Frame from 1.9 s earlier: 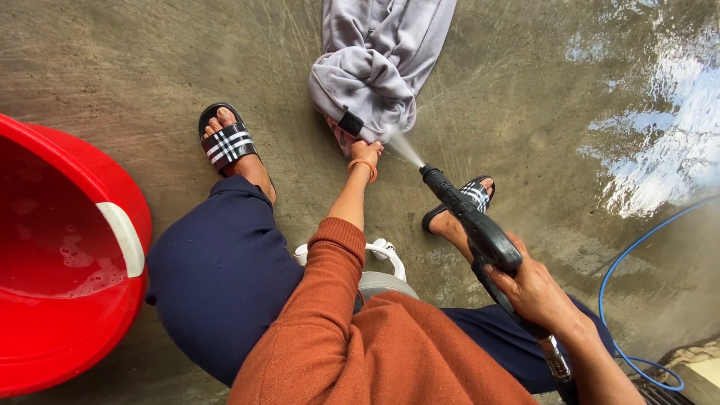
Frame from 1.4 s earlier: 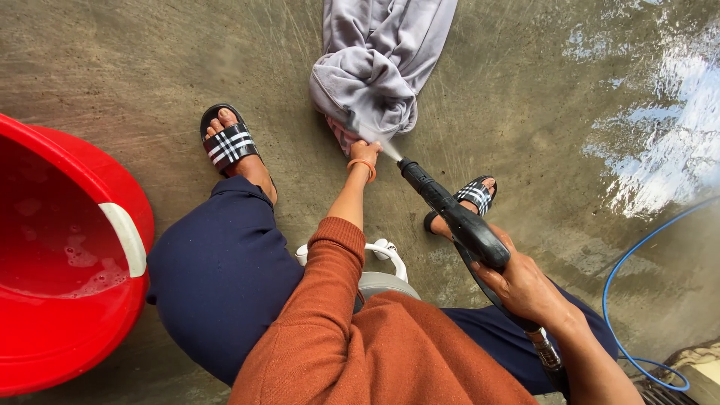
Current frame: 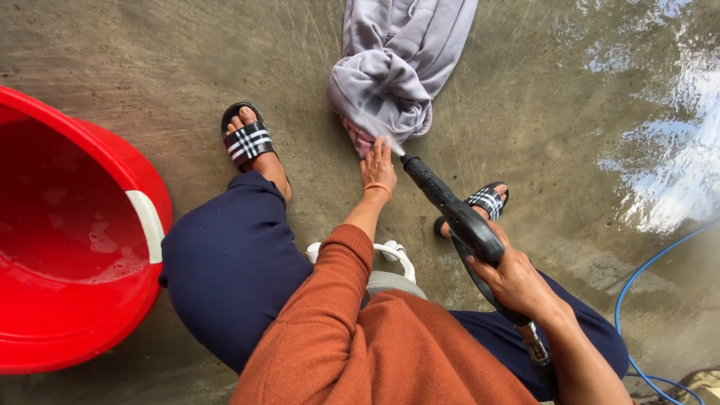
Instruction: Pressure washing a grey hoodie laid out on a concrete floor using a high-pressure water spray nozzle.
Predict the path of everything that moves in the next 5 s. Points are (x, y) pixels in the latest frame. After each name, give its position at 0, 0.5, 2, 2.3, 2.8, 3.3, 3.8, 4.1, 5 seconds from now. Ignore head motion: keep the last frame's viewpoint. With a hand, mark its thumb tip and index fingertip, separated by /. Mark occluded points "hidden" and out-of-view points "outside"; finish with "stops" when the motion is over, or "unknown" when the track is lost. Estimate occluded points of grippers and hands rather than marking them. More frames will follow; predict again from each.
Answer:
black pressure washer spray gun: (465, 223) (460, 222) (468, 234) (469, 227) (478, 235) (475, 231) (472, 233) (483, 227) (505, 254)
left hand: (391, 166)/(388, 144) (389, 168)/(387, 143) (381, 165)/(387, 138) (346, 117)/(337, 108) (367, 124)/(362, 115) (366, 135)/(373, 116) (367, 133)/(369, 121) (364, 130)/(366, 121) (392, 139)/(402, 128)
right hand: (470, 260)/(478, 221) (458, 253)/(468, 209) (478, 277)/(484, 238) (475, 272)/(482, 236) (485, 281)/(493, 244) (480, 272)/(489, 237) (478, 274)/(486, 241) (485, 274)/(491, 237) (504, 292)/(508, 272)

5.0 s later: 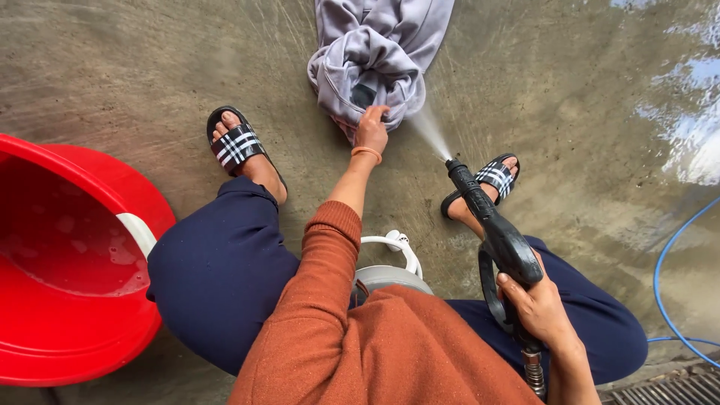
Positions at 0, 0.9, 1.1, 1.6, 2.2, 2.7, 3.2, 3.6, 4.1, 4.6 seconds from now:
black pressure washer spray gun: (502, 236) (499, 219) (499, 223) (495, 222) (477, 222) (468, 212) (477, 217) (470, 217) (467, 220) (483, 219)
left hand: (379, 124)/(388, 110) (379, 130)/(379, 129) (385, 99)/(389, 89) (370, 104)/(385, 94) (363, 124)/(375, 99) (364, 125)/(376, 102) (339, 92)/(320, 76) (358, 122)/(360, 100) (358, 128)/(363, 106) (363, 73)/(340, 51)
right hand: (502, 277)/(506, 256) (494, 261)/(504, 235) (497, 261)/(504, 233) (494, 262)/(502, 232) (480, 266)/(486, 241) (469, 256)/(476, 223) (476, 262)/(484, 223) (474, 260)/(478, 245) (471, 261)/(475, 254) (484, 260)/(490, 228)

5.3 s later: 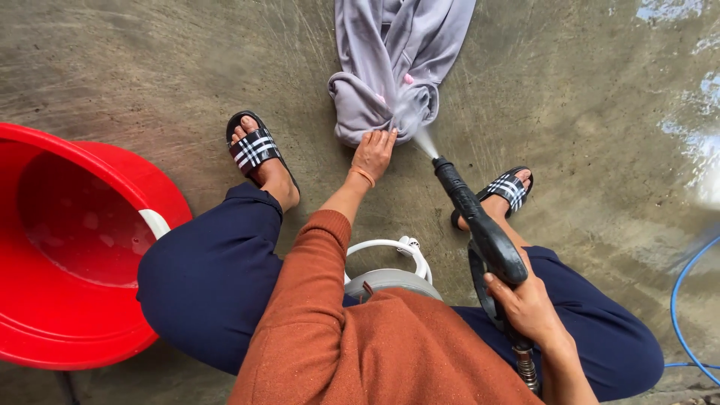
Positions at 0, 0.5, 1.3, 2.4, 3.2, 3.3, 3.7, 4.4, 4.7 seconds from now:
grey hoodie with pink drawstrings: (395, 63) (398, 61) (391, 72) (387, 77) (380, 75) (385, 76) (385, 76) (386, 86) (380, 106)
black pressure washer spray gun: (488, 235) (489, 239) (490, 229) (518, 234) (494, 217) (482, 214) (437, 214) stops
left hand: (389, 141)/(394, 125) (391, 141)/(395, 129) (395, 139)/(409, 115) (410, 114)/(406, 93) (385, 128)/(397, 119) (358, 102)/(369, 89) (325, 100)/(327, 73) (315, 98)/(312, 91) (313, 144)/(314, 127)
right hand: (490, 280)/(497, 254) (487, 282)/(496, 251) (487, 270)/(496, 236) (507, 274)/(516, 258) (481, 240)/(497, 221) (470, 230)/(486, 211) (462, 155)/(465, 142) (445, 118)/(442, 105) (417, 169)/(424, 161)

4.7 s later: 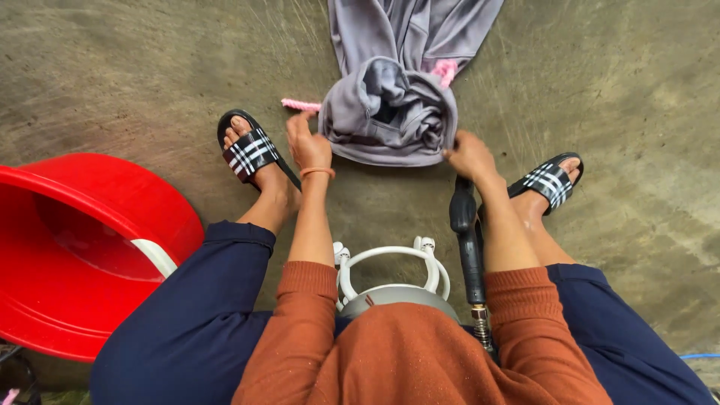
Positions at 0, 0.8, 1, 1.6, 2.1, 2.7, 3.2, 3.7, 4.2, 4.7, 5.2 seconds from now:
grey hoodie with pink drawstrings: (398, 77) (392, 76) (387, 77) (392, 85) (391, 84) (391, 81) (391, 81) (394, 76) (394, 56) (416, 24) (389, 59)
black pressure washer spray gun: (465, 219) (465, 219) (465, 219) (465, 219) (579, 240) (502, 275) (497, 285) (516, 245) (476, 223) stops
left hand: (319, 132)/(317, 113) (348, 114)/(352, 116) (356, 114)/(357, 119) (345, 138)/(335, 109) (377, 145)/(377, 117) (384, 154)/(388, 128) (383, 156)/(387, 131) (331, 129)/(311, 112) (338, 119)/(326, 111) (277, 71)/(259, 54) (327, 197)/(329, 185)
right hand: (446, 151)/(454, 138) (434, 80)/(434, 72) (432, 79)/(434, 73) (472, 221)/(499, 180) (561, 315)/(567, 283) (503, 348)/(498, 339) (497, 358)/(491, 349) (500, 298)/(515, 274) (467, 139)/(488, 117) (578, 79)/(567, 52) (412, 212)/(400, 201)

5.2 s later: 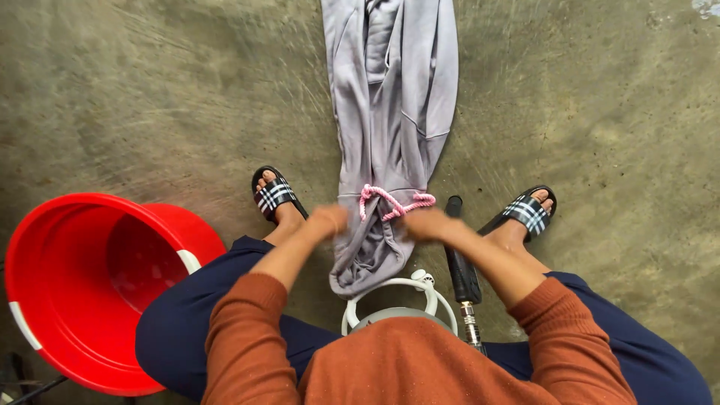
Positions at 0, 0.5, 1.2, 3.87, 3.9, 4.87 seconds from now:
grey hoodie with pink drawstrings: (389, 124) (405, 108) (401, 133) (417, 88) (417, 88) (410, 105)
left hand: (342, 229)/(345, 222) (370, 23)/(350, 11) (293, 78)/(286, 55) (256, 67)/(228, 27) (293, 91)/(279, 57) (382, 215)/(392, 210)
right hand: (411, 237)/(403, 230) (430, 17)/(449, 4) (535, 154)/(559, 149) (704, 105)/(688, 113) (663, 108)/(662, 104) (516, 154)/(507, 149)

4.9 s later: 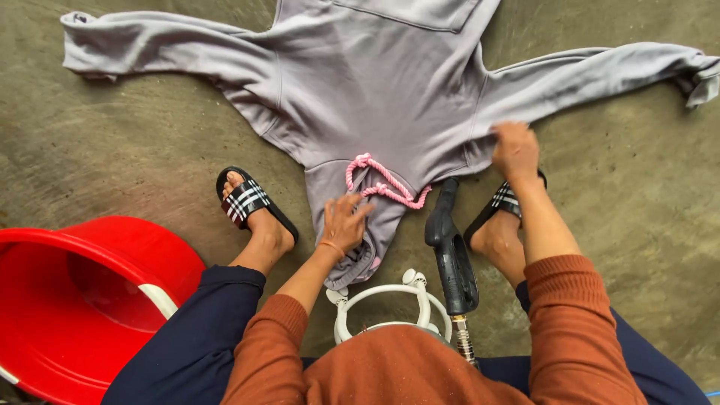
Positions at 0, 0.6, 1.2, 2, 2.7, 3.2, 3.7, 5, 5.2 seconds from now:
grey hoodie with pink drawstrings: (380, 84) (390, 83) (377, 86) (374, 83) (375, 103) stops
black pressure washer spray gun: (448, 245) (448, 245) (525, 304) (416, 318) (418, 289) (421, 287) (413, 294) (513, 314) (551, 319)
left hand: (361, 215)/(371, 208) (343, 211)/(344, 193) (373, 229)/(374, 210) (385, 235)/(383, 210) (379, 194)/(373, 173) (384, 195)/(375, 174) (388, 191)/(388, 184) (415, 195)/(421, 184) (417, 193)/(421, 189)
right hand: (502, 137)/(492, 131) (438, 271)/(472, 210) (525, 353)/(539, 314) (442, 386)/(449, 333) (437, 347)/(444, 304) (439, 342)/(448, 302) (443, 368)/(445, 324) (526, 370)/(528, 336) (553, 384)/(555, 349)

